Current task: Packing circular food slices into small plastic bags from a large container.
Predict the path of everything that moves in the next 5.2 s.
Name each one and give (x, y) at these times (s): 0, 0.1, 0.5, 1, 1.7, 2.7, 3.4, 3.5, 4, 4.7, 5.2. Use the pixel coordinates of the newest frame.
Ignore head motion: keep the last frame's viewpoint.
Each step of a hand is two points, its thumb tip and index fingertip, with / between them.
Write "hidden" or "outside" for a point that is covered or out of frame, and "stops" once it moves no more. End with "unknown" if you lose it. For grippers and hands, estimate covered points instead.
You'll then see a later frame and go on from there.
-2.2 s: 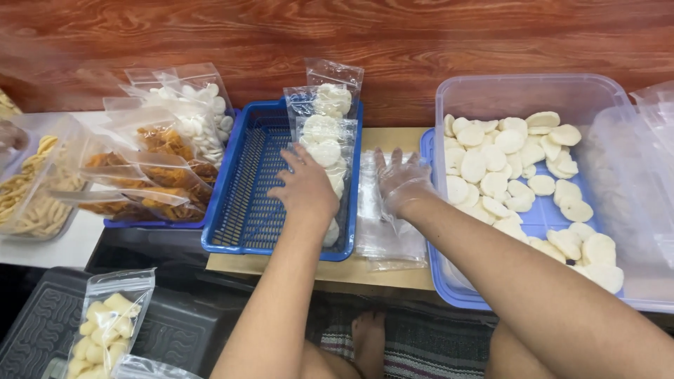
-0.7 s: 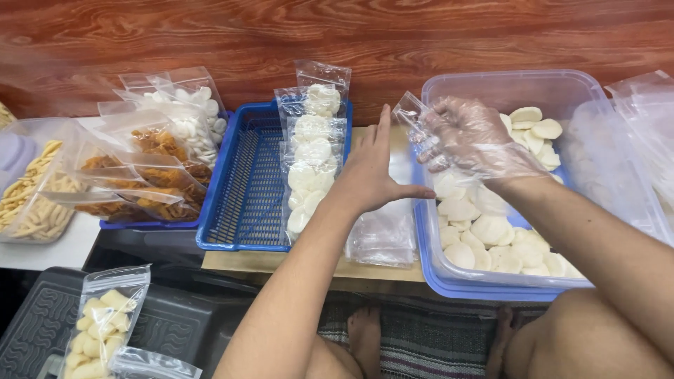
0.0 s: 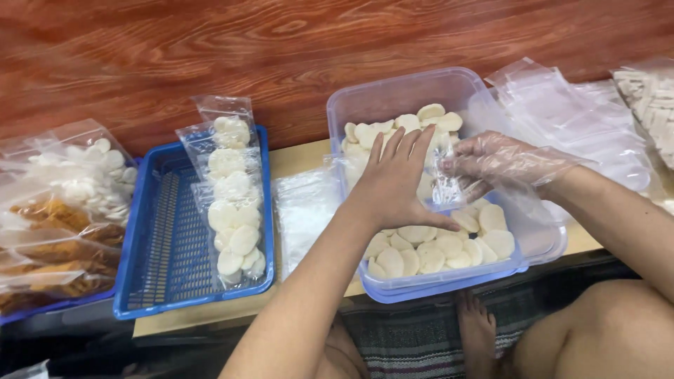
small clear zip bag: (405, 177) (425, 177) (448, 179) (423, 168) (426, 194) (417, 210) (416, 213) (415, 214) (410, 180) (439, 145) (434, 148)
left hand: (456, 233)/(429, 127) (471, 227)/(447, 124) (495, 215)/(480, 124) (467, 179)/(421, 154) (447, 194)/(441, 190) (417, 192)/(423, 193) (416, 202)/(419, 198) (414, 201)/(419, 197) (420, 204)/(416, 216) (464, 164)/(456, 183) (495, 210)/(458, 108)
right hand: (445, 170)/(448, 178) (460, 177)/(463, 185) (499, 166)/(478, 162) (468, 169)/(460, 168) (448, 172)/(447, 186) (425, 178)/(423, 197) (417, 183)/(421, 200) (418, 184)/(423, 201) (419, 182)/(423, 198) (470, 162)/(451, 156) (474, 159)/(452, 154)

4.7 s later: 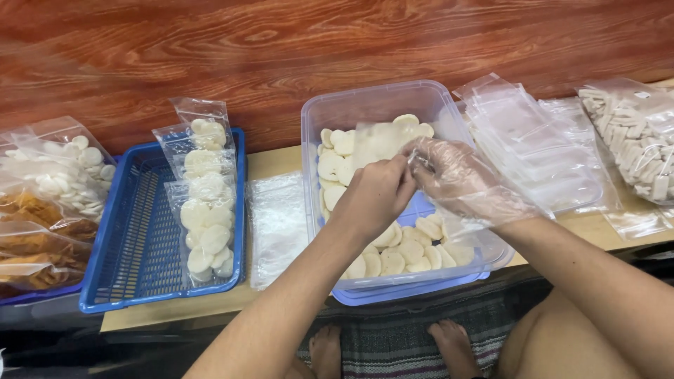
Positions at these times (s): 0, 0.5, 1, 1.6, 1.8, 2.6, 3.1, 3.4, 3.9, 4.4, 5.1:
small clear zip bag: (388, 149) (383, 152) (382, 158) (336, 166) (336, 169) (362, 173) (361, 178) (361, 170) (354, 144) (351, 142) (380, 178)
left hand: (408, 169)/(402, 187) (435, 214)/(400, 114) (418, 172)/(384, 120) (374, 174)/(329, 117) (377, 171)/(321, 106) (370, 158)/(343, 143) (362, 150)/(337, 145) (341, 133)/(322, 138) (323, 120)/(308, 134) (311, 116)/(295, 130) (375, 152)/(364, 147)
right hand: (416, 167)/(401, 161) (419, 165)/(400, 159) (412, 142)/(389, 131) (368, 204)/(368, 184) (360, 210)/(366, 202) (393, 241)/(389, 215) (404, 214)/(411, 203) (402, 210)/(387, 176) (358, 189)/(369, 128) (406, 168)/(395, 148) (377, 162)/(365, 132)

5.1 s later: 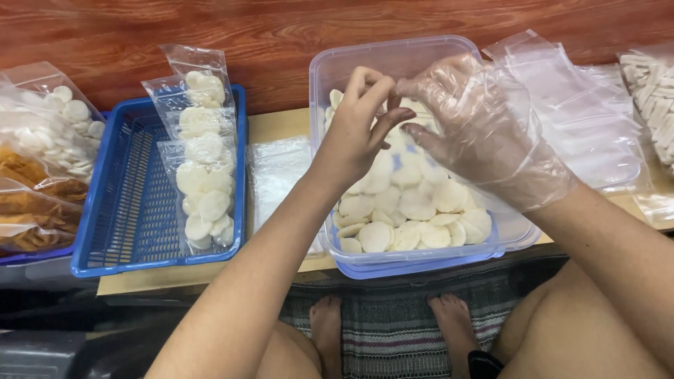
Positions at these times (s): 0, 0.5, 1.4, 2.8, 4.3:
small clear zip bag: (416, 142) (424, 147) (424, 108) (414, 102) (401, 104)
left hand: (412, 112)/(399, 105) (450, 141)/(444, 99) (418, 129)/(380, 64) (410, 111)/(396, 84) (407, 118)/(400, 99)
right hand: (414, 124)/(405, 86) (428, 171)/(421, 169) (451, 116)/(432, 107) (446, 104)/(438, 90) (438, 107)/(442, 93)

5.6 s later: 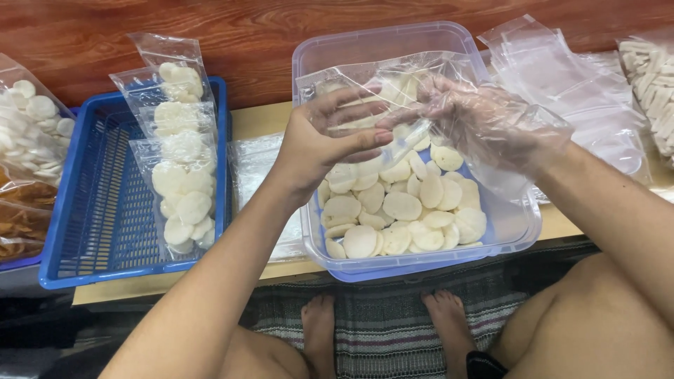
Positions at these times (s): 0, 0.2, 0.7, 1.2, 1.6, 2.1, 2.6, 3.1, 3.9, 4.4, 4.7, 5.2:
small clear zip bag: (381, 107) (381, 108) (381, 108) (380, 111) (377, 114) (373, 126) (378, 117) (376, 110) (379, 126) (379, 122) (381, 122) (375, 118)
left hand: (382, 141)/(370, 94) (383, 144)/(372, 93) (367, 145)/(367, 97) (366, 163)/(369, 99) (372, 154)/(374, 98) (382, 153)/(365, 93) (382, 133)/(321, 76) (384, 123)/(317, 76) (385, 157)/(352, 85) (346, 159)/(330, 88) (350, 154)/(336, 94) (342, 155)/(327, 85)
right hand: (443, 116)/(434, 79) (434, 114)/(440, 105) (436, 123)/(411, 98) (438, 123)/(438, 107) (434, 122)/(428, 108) (431, 131)/(411, 109) (417, 132)/(419, 116) (419, 118)/(411, 103) (420, 133)/(402, 118) (442, 138)/(439, 124) (444, 132)/(453, 119) (456, 140)/(437, 112)

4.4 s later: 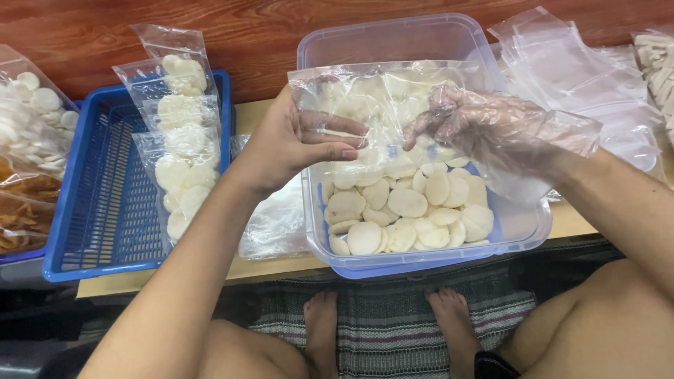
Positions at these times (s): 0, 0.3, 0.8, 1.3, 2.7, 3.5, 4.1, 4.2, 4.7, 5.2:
small clear zip bag: (383, 118) (386, 118) (380, 114) (382, 116) (378, 127) (376, 125) (373, 124) (373, 125) (376, 122) (368, 123)
left hand: (349, 155)/(334, 82) (354, 151)/(340, 88) (345, 152)/(331, 80) (340, 149)/(327, 82) (346, 151)/(336, 87) (345, 150)/(332, 84) (342, 151)/(331, 84) stops
right hand: (449, 134)/(446, 120) (451, 128)/(460, 115) (463, 137)/(443, 108) (473, 139)/(497, 109) (448, 156)/(471, 129) (457, 155)/(485, 121) (444, 139)/(455, 121) (444, 143)/(433, 118) (465, 144)/(494, 113) (449, 161)/(476, 126)

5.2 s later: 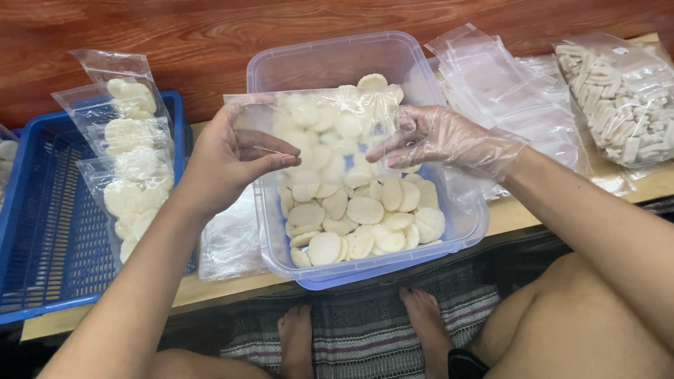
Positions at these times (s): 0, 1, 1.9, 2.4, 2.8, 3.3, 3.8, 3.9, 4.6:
small clear zip bag: (316, 135) (320, 141) (324, 135) (318, 149) (326, 146) stops
left hand: (287, 161)/(271, 101) (290, 167)/(273, 111) (350, 181)/(315, 55) (377, 180)/(366, 92) (386, 180)/(370, 92) (378, 183)/(375, 102) stops
right hand: (396, 168)/(417, 135) (388, 167)/(410, 135) (382, 158)/(404, 128) (384, 161)/(402, 129) (404, 136)/(394, 136) (381, 161)/(367, 168) (394, 157)/(385, 158) (393, 155)/(388, 160) (468, 119)/(459, 123)

